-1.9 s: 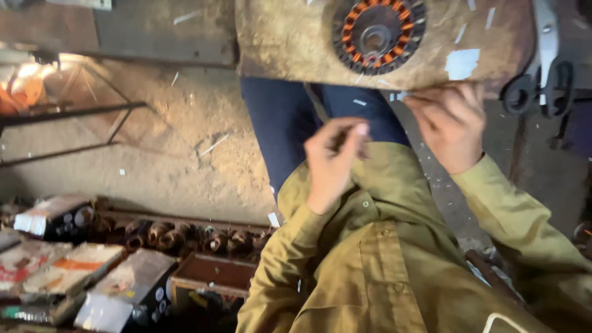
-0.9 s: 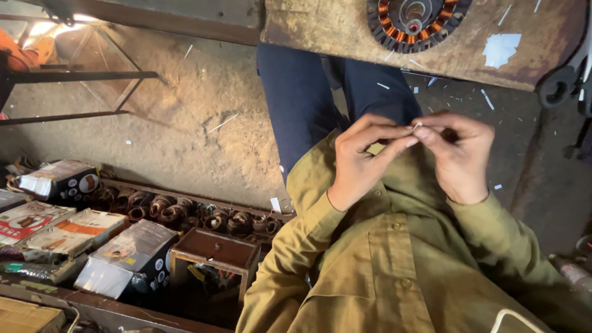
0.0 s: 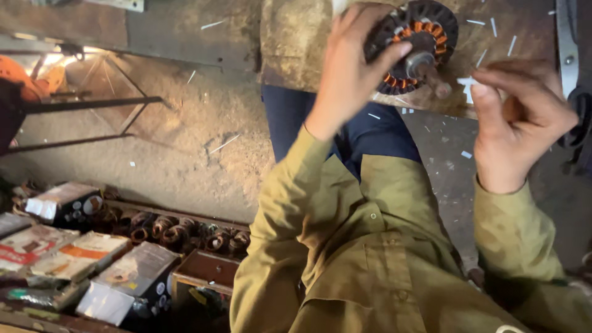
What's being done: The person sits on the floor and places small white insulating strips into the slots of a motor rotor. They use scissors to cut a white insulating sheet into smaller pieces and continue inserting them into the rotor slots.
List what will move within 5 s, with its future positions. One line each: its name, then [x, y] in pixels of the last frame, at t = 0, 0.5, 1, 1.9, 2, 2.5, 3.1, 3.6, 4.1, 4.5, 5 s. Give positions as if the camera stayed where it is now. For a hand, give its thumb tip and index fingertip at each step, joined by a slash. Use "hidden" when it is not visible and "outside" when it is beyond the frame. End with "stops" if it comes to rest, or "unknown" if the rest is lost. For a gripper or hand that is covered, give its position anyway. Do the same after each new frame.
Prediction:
copper-wound rotor marked AK: [412, 46] [428, 95] [430, 94] [439, 90] [437, 88] [422, 113] [415, 123] [425, 123] [428, 121] [447, 100] [444, 106]
small white insulating piece: [467, 82] [435, 120] [437, 113] [439, 100] [437, 101] hidden hidden hidden hidden hidden hidden
left hand: [409, 41]/[396, 2] [418, 123]/[420, 85] [425, 118]/[425, 85] [431, 109]/[433, 73] [431, 109]/[431, 75] [421, 152]/[417, 95] [422, 169]/[419, 118] [414, 158]/[417, 108] [419, 161]/[417, 120] [433, 125]/[436, 89] [425, 120]/[432, 86]
right hand: [474, 83]/[481, 77] [441, 129]/[443, 126] [452, 119]/[455, 117] [453, 103]/[453, 96] [451, 102]/[456, 94] [415, 132]/[443, 97] [420, 148]/[441, 124] [427, 148]/[464, 120] [438, 154]/[471, 125] [440, 126]/[470, 95] [437, 132]/[454, 96]

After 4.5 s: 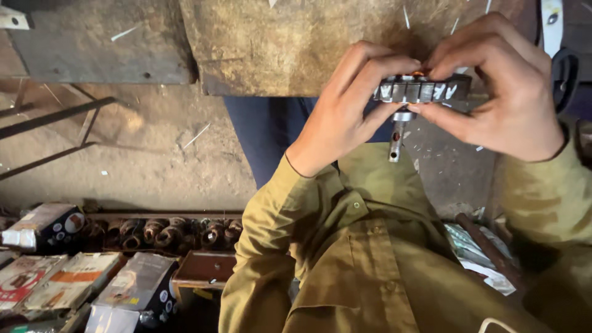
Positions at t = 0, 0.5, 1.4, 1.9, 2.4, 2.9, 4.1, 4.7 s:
copper-wound rotor marked AK: [418, 89] [413, 93] [403, 17] outside [404, 19] [394, 63] [402, 112] [400, 50]
left hand: [407, 106]/[406, 68] [398, 100]/[401, 64] [403, 30]/outside outside [411, 26]/outside [401, 70]/[397, 12] [404, 124]/[389, 80] [393, 65]/[391, 2]
right hand: [415, 104]/[444, 69] [413, 108]/[427, 69] [429, 20]/[436, 8] outside [439, 8]/outside [426, 63]/[440, 46] [426, 125]/[456, 117] [426, 68]/[424, 54]

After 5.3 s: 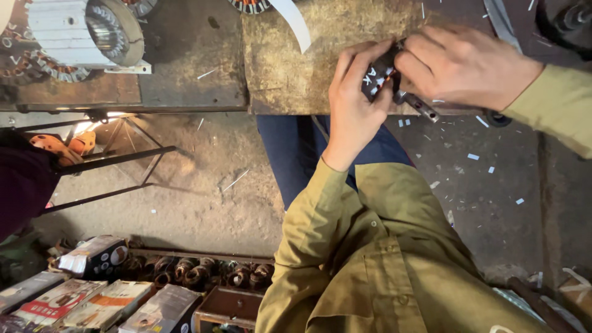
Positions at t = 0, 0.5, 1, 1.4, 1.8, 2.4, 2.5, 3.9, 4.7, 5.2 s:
copper-wound rotor marked AK: [384, 72] [383, 65] [395, 65] [373, 84] [407, 78] [398, 106] [393, 110] [400, 111] [409, 109] [413, 104]
small white insulating piece: hidden hidden hidden [438, 86] [450, 50] [431, 91] [427, 91] [417, 124] [420, 120] [418, 114]
left hand: [387, 82]/[387, 44] [384, 75]/[379, 32] [398, 72]/[392, 33] [391, 97]/[365, 70] [397, 103]/[378, 76] [397, 124]/[391, 112] [396, 125]/[395, 119] [404, 131]/[394, 101] [415, 130]/[401, 101] [414, 123]/[404, 97]
right hand: [413, 70]/[415, 56] [423, 63]/[403, 43] [424, 62]/[432, 43] [448, 84]/[461, 84] [462, 57]/[468, 60] [440, 94]/[451, 89] [436, 91]/[449, 87] [425, 135]/[426, 125] [427, 129]/[426, 122] [428, 117]/[427, 113]

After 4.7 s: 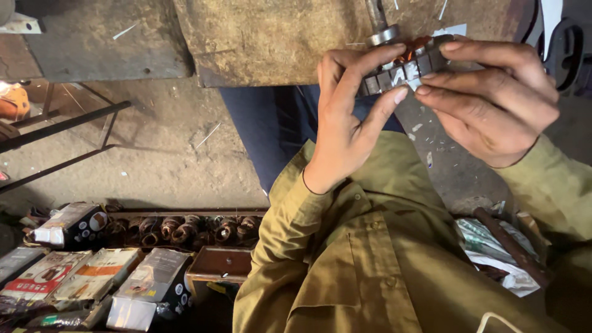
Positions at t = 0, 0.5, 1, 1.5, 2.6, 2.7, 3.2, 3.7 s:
copper-wound rotor marked AK: [402, 68] [408, 62] [395, 64] [393, 99] [328, 25] [321, 26] outside outside
left hand: [408, 96]/[393, 59] [407, 86]/[396, 53] [396, 84]/[392, 48] [406, 140]/[395, 90] [336, 45]/[299, 2] [327, 44]/outside [335, 268]/[368, 220] [311, 293]/[358, 237]
right hand: [422, 93]/[421, 87] [424, 80]/[424, 76] [410, 82]/[445, 48] [401, 121]/[429, 91] [360, 51]/[368, 13] [348, 49]/[350, 21] outside [292, 43]/[290, 3]

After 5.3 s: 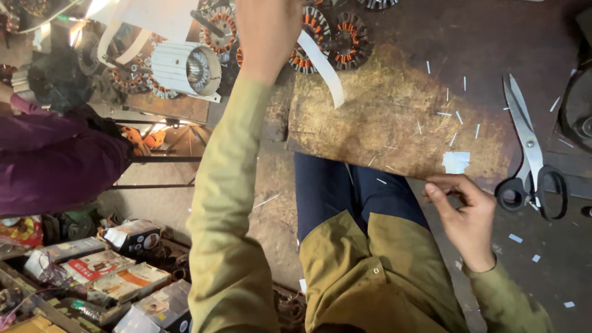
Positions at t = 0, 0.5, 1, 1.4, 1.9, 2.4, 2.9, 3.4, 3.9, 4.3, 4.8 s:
copper-wound rotor with numbered green rim: [309, 42] [309, 42] [309, 42] [313, 52] [324, 99] [373, 137] [365, 136] [360, 143] [368, 139] [378, 155] [407, 155]
right hand: [431, 186]/[433, 182] [410, 187]/[410, 182] [417, 194]/[418, 189] [414, 192]/[414, 187] [414, 166]/[430, 153] [425, 160]/[425, 152] [401, 159]/[396, 160] [377, 145]/[377, 143] [404, 145]/[407, 145] [394, 196]/[418, 169] [402, 168]/[421, 138]

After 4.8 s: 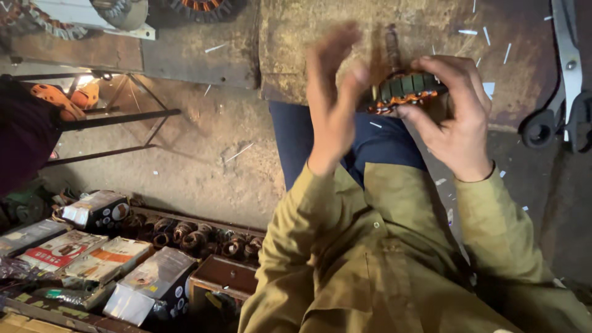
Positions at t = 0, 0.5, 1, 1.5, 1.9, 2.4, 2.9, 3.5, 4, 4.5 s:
copper-wound rotor with numbered green rim: [407, 90] [404, 72] [401, 85] [392, 72] [397, 90] [397, 96] [398, 96] [397, 105] [384, 109] [375, 111]
left hand: [366, 75]/[352, 43] [390, 93]/[395, 82] [384, 94]/[391, 81] [381, 94]/[365, 65] [382, 106]/[374, 77] [392, 114]/[385, 86] [395, 113]/[387, 84] [387, 120]/[380, 91] [377, 125]/[372, 96] [375, 129]/[368, 100]
right hand: [401, 106]/[427, 67] [412, 89]/[424, 78] [428, 111]/[454, 98] [412, 90]/[439, 50] [415, 95]/[442, 89] [416, 104]/[419, 105] [417, 104]/[419, 105] [411, 111]/[433, 112] [390, 115]/[419, 111] [387, 117]/[401, 117]

